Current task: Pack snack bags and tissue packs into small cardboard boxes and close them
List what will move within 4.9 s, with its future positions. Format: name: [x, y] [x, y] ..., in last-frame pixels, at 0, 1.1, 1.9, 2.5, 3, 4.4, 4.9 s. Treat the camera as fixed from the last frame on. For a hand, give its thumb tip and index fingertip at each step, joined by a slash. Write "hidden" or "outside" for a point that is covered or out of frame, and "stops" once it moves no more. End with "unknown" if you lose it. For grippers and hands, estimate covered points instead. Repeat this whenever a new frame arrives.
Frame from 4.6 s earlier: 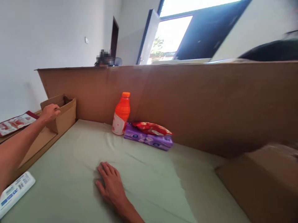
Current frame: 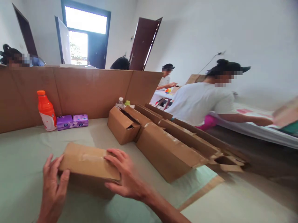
small taped cardboard box: [89, 168] [148, 158] [148, 158] [148, 158] [148, 158] [151, 158] [151, 159]
left hand: [63, 169]/[61, 158] outside outside [81, 179]/[79, 172] [90, 174]/[87, 166] [150, 200]/[140, 166] [150, 196]/[138, 165]
right hand: [105, 184]/[104, 159] outside/[99, 216] outside/[101, 217] outside/[99, 217] outside unknown

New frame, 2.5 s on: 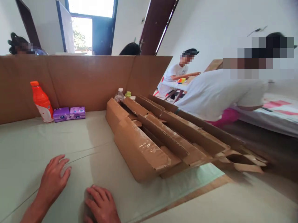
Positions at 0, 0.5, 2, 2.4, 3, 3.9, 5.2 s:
small red snack bag: hidden hidden hidden [139, 130] [165, 119] [55, 123] [54, 125]
small cardboard box with torn flaps: [119, 115] [119, 115] [119, 115] [119, 115] [119, 115] [119, 115] [110, 112]
left hand: [69, 168]/[69, 162] [81, 164]/[79, 156] [138, 192]/[132, 159] [138, 189]/[130, 158] [121, 162]/[115, 142] [46, 128]/[52, 127] [116, 119]/[117, 118]
right hand: [84, 217]/[85, 203] outside/[81, 213] unknown

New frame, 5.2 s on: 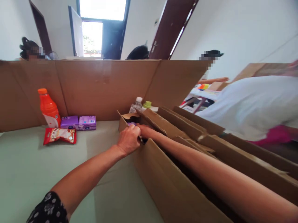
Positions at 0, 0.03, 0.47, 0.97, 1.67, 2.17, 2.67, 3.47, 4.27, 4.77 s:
small taped cardboard box: [179, 186] [179, 186] [179, 186] [179, 186] [179, 186] [186, 184] [177, 177] [189, 192] stops
purple tissue pack: [132, 125] [131, 125] [126, 110] [84, 129] [87, 128] stops
white snack bag with red edges: hidden hidden hidden hidden hidden hidden hidden [162, 157] [59, 153] [59, 153]
small cardboard box with torn flaps: [128, 127] [127, 127] [137, 124] stops
left hand: [137, 137]/[139, 135] [137, 137]/[139, 136] [104, 154]/[109, 142] [84, 153]/[84, 150] [86, 162]/[88, 160] [200, 170]/[214, 166] [223, 162]/[239, 172] [98, 163]/[98, 153] [49, 187]/[53, 173] [164, 178]/[167, 172]
right hand: [131, 131]/[133, 127] [132, 130]/[135, 126] [129, 113]/[131, 93] [88, 132]/[88, 125] [190, 197]/[184, 171] unknown

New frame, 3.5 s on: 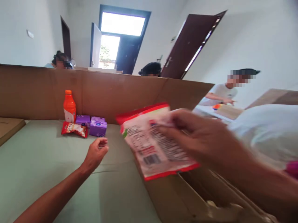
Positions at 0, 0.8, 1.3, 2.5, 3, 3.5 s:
white snack bag with red edges: [156, 142] [76, 140] stops
clear rice cracker bag with red label: hidden hidden hidden [281, 153] [153, 143] [90, 110]
left hand: [108, 147]/[108, 141] [67, 162]/[69, 154] [156, 157]/[160, 156] [251, 169]/[267, 177] [146, 143]/[135, 134] [87, 113]/[88, 115]
right hand: [153, 126]/[161, 133] [102, 141]/[102, 141] [290, 171]/[266, 165] outside [163, 137]/[164, 145] [154, 127]/[147, 122]

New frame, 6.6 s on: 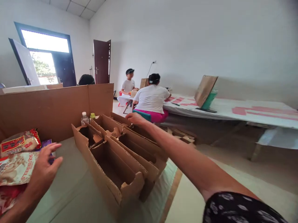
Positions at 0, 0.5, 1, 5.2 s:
red and yellow snack bag: hidden hidden [114, 117] [22, 154]
left hand: [62, 156]/[62, 147] [126, 127]/[125, 122] unknown

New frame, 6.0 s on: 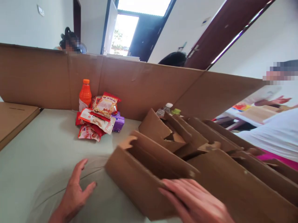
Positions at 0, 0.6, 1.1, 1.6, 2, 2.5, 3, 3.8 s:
small taped cardboard box: [144, 170] [107, 162] [103, 147] [104, 147] [104, 142] stops
red and yellow snack bag: [107, 105] [107, 105] [107, 105] [121, 102] [164, 192] [133, 207] [131, 206] outside
left hand: [92, 181]/[89, 161] [80, 181]/[76, 163] [81, 164]/[78, 153] [79, 166]/[76, 154] [77, 163]/[70, 151] [108, 210]/[117, 197] [106, 194]/[103, 181] outside/[110, 212]

